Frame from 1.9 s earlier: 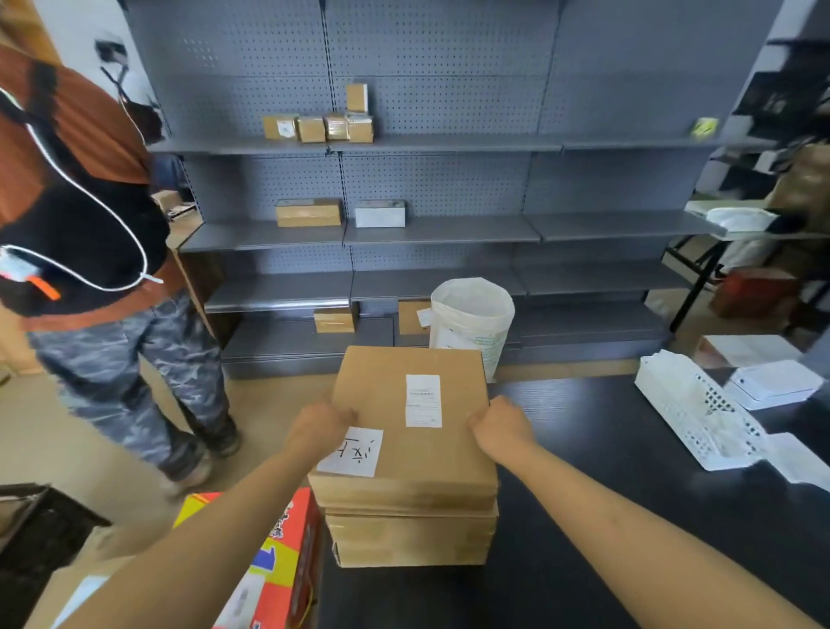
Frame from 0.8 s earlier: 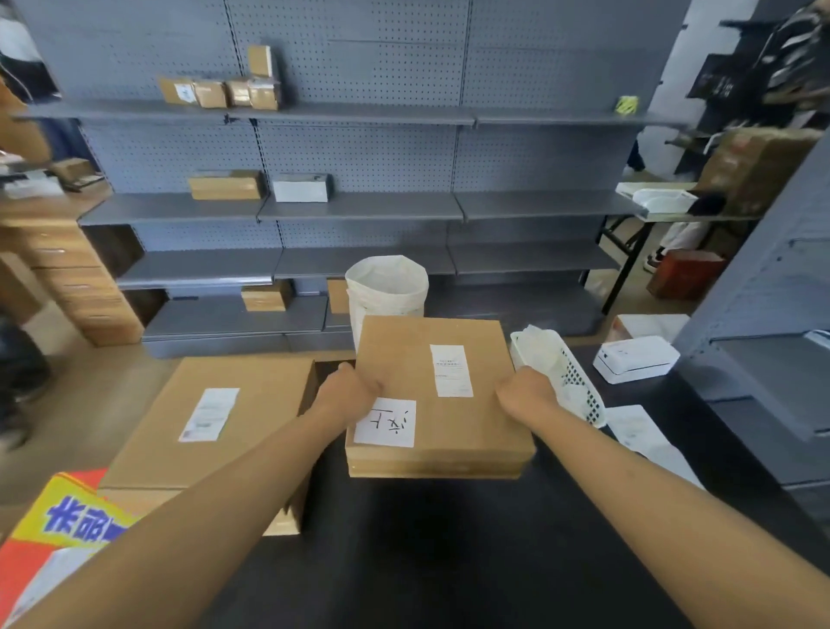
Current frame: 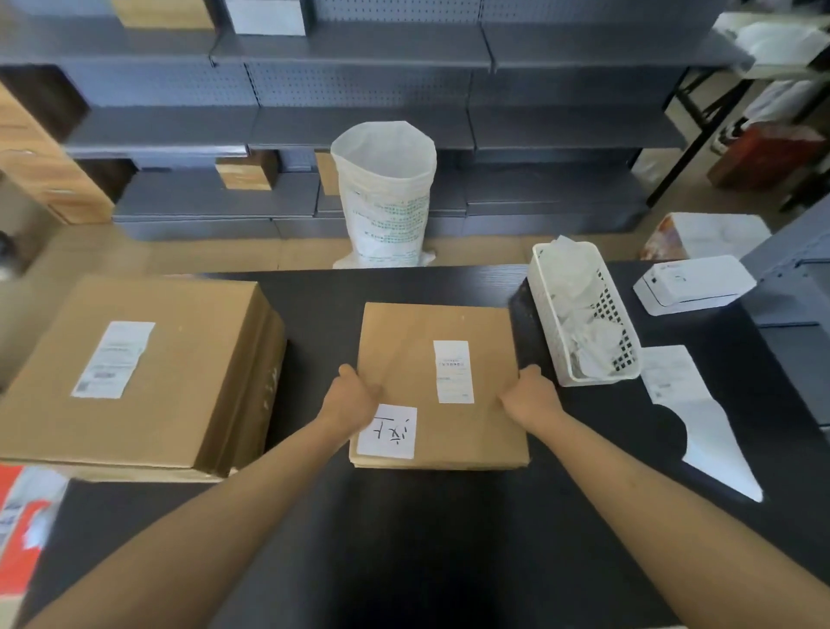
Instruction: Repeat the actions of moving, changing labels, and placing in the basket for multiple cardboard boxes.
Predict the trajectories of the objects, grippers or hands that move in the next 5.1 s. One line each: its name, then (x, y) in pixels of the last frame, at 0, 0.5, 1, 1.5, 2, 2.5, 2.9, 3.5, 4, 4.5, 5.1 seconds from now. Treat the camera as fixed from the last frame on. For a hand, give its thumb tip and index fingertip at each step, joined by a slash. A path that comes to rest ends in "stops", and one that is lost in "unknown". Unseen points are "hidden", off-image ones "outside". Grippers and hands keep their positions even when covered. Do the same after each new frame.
left hand: (374, 383)/(355, 381) (378, 369)/(354, 371) (398, 363)/(358, 350) stops
right hand: (508, 385)/(521, 378) (498, 356)/(501, 344) (470, 338)/(467, 339) (474, 341)/(467, 348) (474, 345)/(467, 343) (468, 341)/(467, 345) (473, 352)/(470, 340) (474, 341)/(468, 347) (475, 345)/(472, 347) (477, 352)/(473, 343) (483, 388)/(473, 369)

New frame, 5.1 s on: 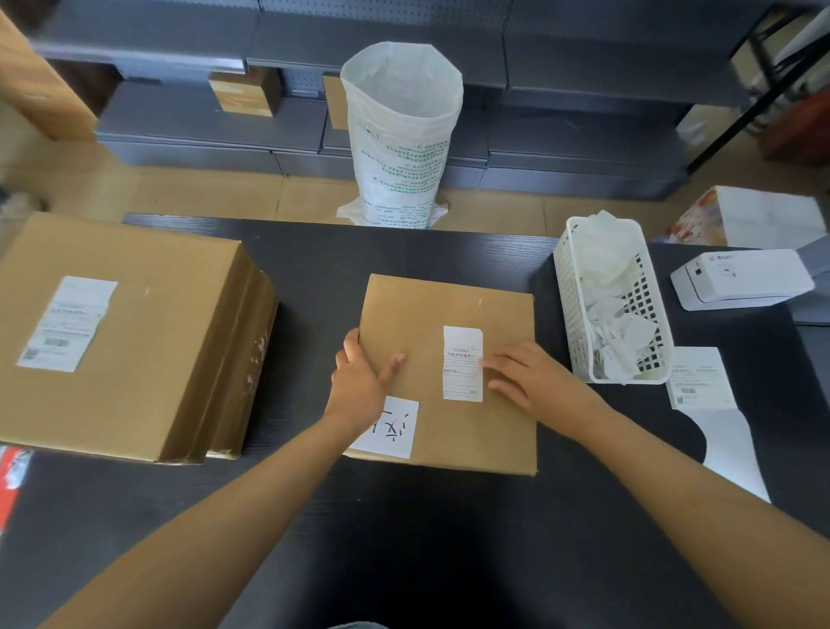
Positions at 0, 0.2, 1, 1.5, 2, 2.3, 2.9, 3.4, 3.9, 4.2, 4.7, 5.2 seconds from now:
narrow white shipping label: (463, 363) (463, 363) (463, 363) (462, 364) (458, 362) (457, 365) (480, 384) (517, 376) (626, 380) (661, 347) (608, 343) (633, 348)
left hand: (402, 349)/(358, 327) (402, 350)/(358, 328) (403, 350)/(357, 327) (403, 350)/(358, 327) (398, 351)/(353, 332) (404, 354)/(355, 331) (404, 356)/(356, 331) (403, 363)/(367, 322) (486, 361)/(495, 331) (576, 363)/(572, 342) (586, 356)/(579, 340) (607, 346)/(598, 331)
right hand: (493, 383)/(484, 360) (485, 342)/(489, 320) (487, 344)/(483, 335) (485, 329)/(479, 338) (472, 331)/(472, 331) (471, 332)/(467, 340) (502, 361)/(494, 363) (527, 378)/(531, 352) (625, 387)/(632, 367) (663, 361)/(669, 337) (604, 349)/(619, 318) (645, 344)/(647, 321)

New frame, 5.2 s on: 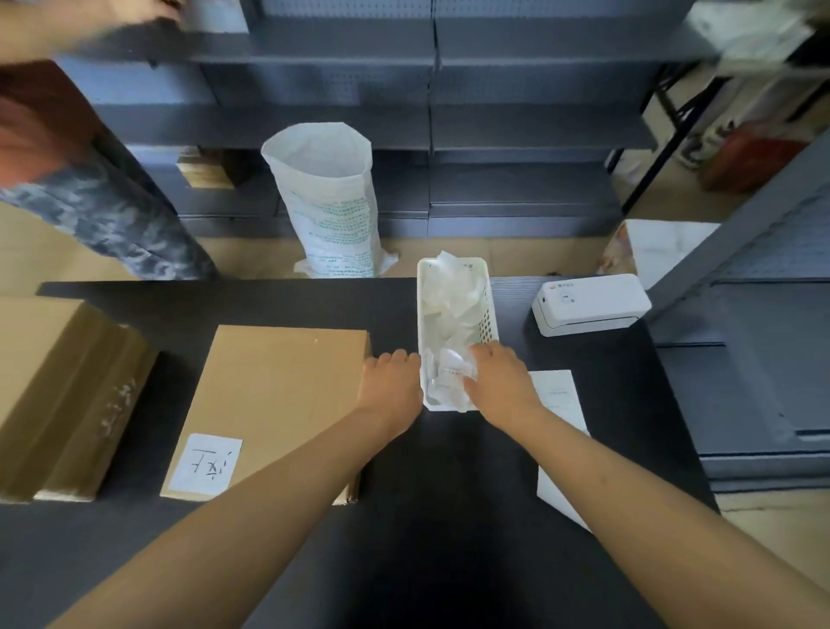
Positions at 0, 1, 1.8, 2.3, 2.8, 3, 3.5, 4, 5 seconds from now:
wide white shipping label: (555, 398) (555, 398) (552, 394) (559, 391) (558, 390) (562, 392) (561, 391) (546, 393) (547, 318)
white label backing strip: (563, 441) (563, 441) (586, 462) (595, 452) (594, 449) (589, 449) (583, 448) (574, 437) (565, 422)
left hand: (417, 373)/(418, 360) (554, 419)/(549, 402) (582, 415)/(575, 399) (591, 407)/(578, 406) (594, 409)/(585, 408) (593, 408)/(586, 409) (591, 406)/(583, 411) (569, 382)/(566, 387) (537, 330)/(541, 324)
right hand: (461, 369)/(468, 348) (613, 419)/(607, 400) (590, 435)/(582, 433) (602, 429)/(588, 426) (601, 433)/(594, 428) (603, 438)/(586, 429) (597, 433)/(584, 423) (601, 442)/(590, 443) (598, 320)/(575, 344)

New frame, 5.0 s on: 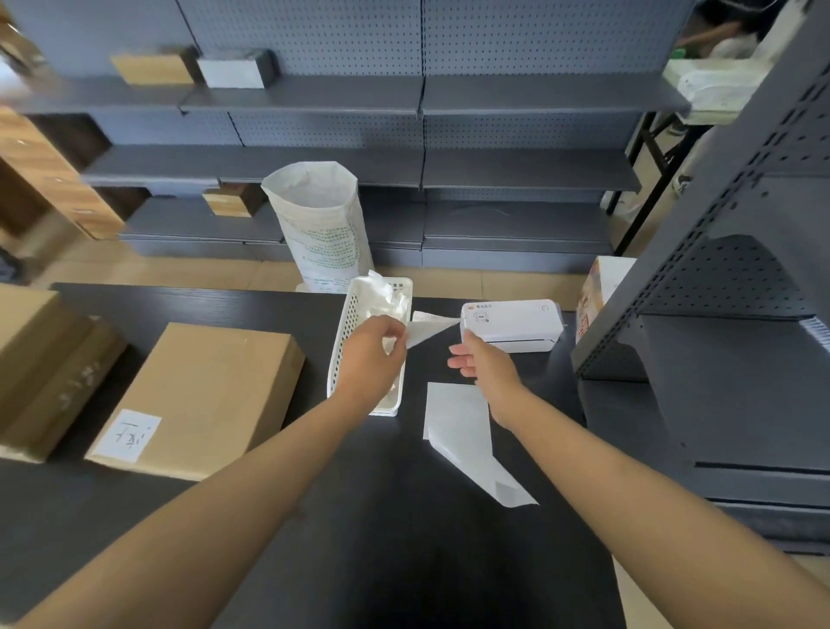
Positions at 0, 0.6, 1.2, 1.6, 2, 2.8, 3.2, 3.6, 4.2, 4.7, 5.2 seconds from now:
cardboard box with handwritten note: (201, 399) (201, 399) (201, 399) (201, 399) (201, 399) (201, 399) (201, 399) (201, 399) (201, 399) (199, 400) (178, 346)
wide white shipping label: (428, 328) (289, 383) (204, 411) (196, 386) (206, 379) (210, 387) (207, 388) (205, 388) (208, 388) (223, 392) (223, 392)
left hand: (403, 335)/(405, 330) (235, 374)/(238, 372) (153, 375)/(164, 367) (165, 355)/(169, 345) (175, 361)/(180, 346) (179, 371)/(186, 344) (184, 387)/(198, 355) (180, 384)/(186, 350) (167, 374)/(177, 341) (150, 377)/(148, 377) (125, 317)/(123, 319)
right hand: (465, 330)/(446, 352) (315, 344)/(307, 373) (213, 396)/(218, 398) (215, 376)/(217, 379) (223, 370)/(225, 374) (221, 379)/(249, 362) (202, 389)/(225, 353) (211, 386)/(229, 353) (220, 377)/(245, 346) (251, 396)/(287, 399) (231, 333)/(274, 342)

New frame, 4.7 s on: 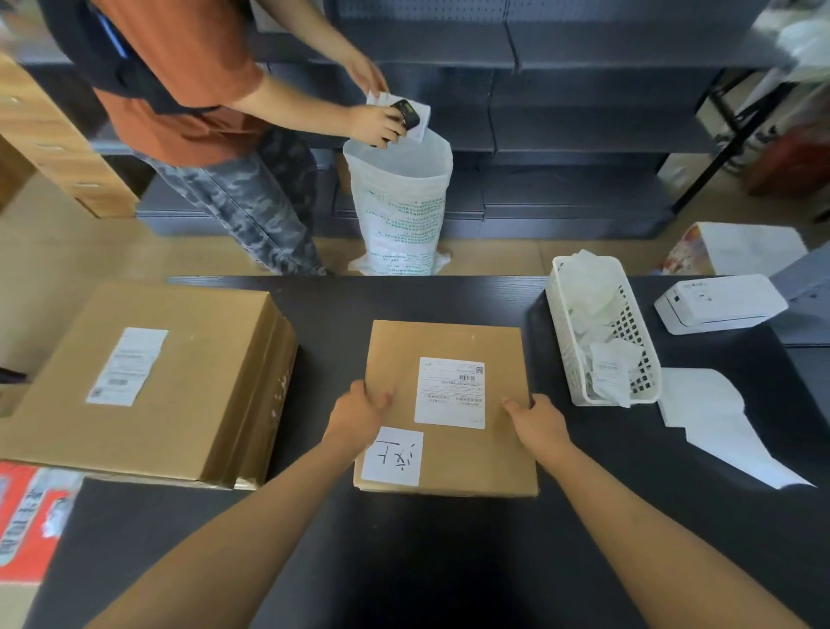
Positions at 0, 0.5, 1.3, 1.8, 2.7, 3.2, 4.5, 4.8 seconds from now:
cardboard box with handwritten note: (446, 406) (448, 348) (576, 398) outside outside outside outside outside
left hand: (392, 385)/(367, 383) (384, 319)/(356, 320) (519, 343)/(483, 324) outside outside outside outside outside
right hand: (504, 397)/(524, 396) (514, 331)/(533, 336) (681, 411)/(686, 414) outside outside outside outside outside

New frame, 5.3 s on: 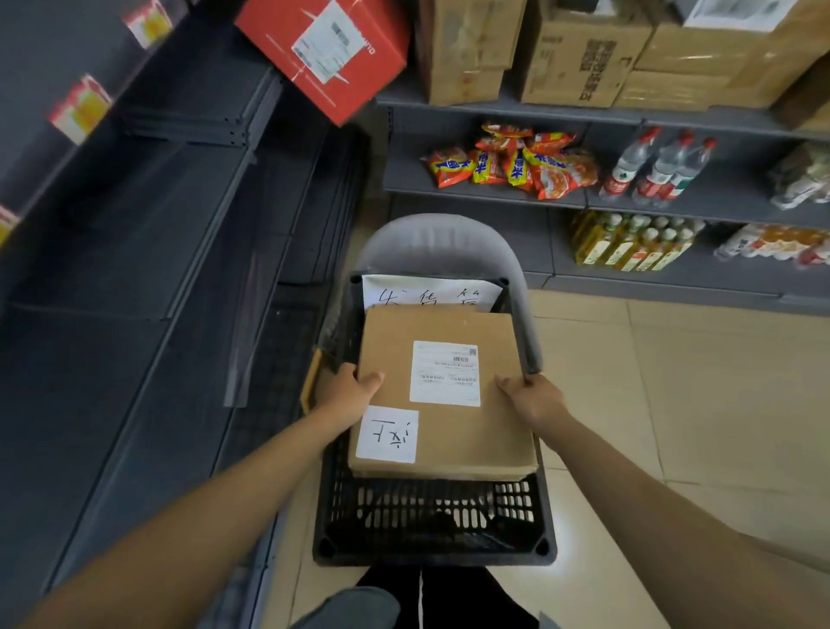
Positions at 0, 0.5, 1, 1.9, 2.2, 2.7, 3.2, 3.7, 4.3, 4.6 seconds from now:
cardboard box with handwritten note: (441, 390) (432, 351) (429, 344) (430, 347) (430, 347) (430, 347) hidden hidden hidden hidden
left hand: (381, 369)/(364, 371) (382, 334)/(365, 339) (381, 331)/(366, 331) (384, 373)/(381, 370) (376, 404)/(370, 392) outside unknown
right hand: (499, 374)/(514, 380) (480, 331)/(494, 339) (475, 329)/(495, 334) (453, 375)/(448, 368) (442, 397)/(436, 383) outside/(387, 625) unknown

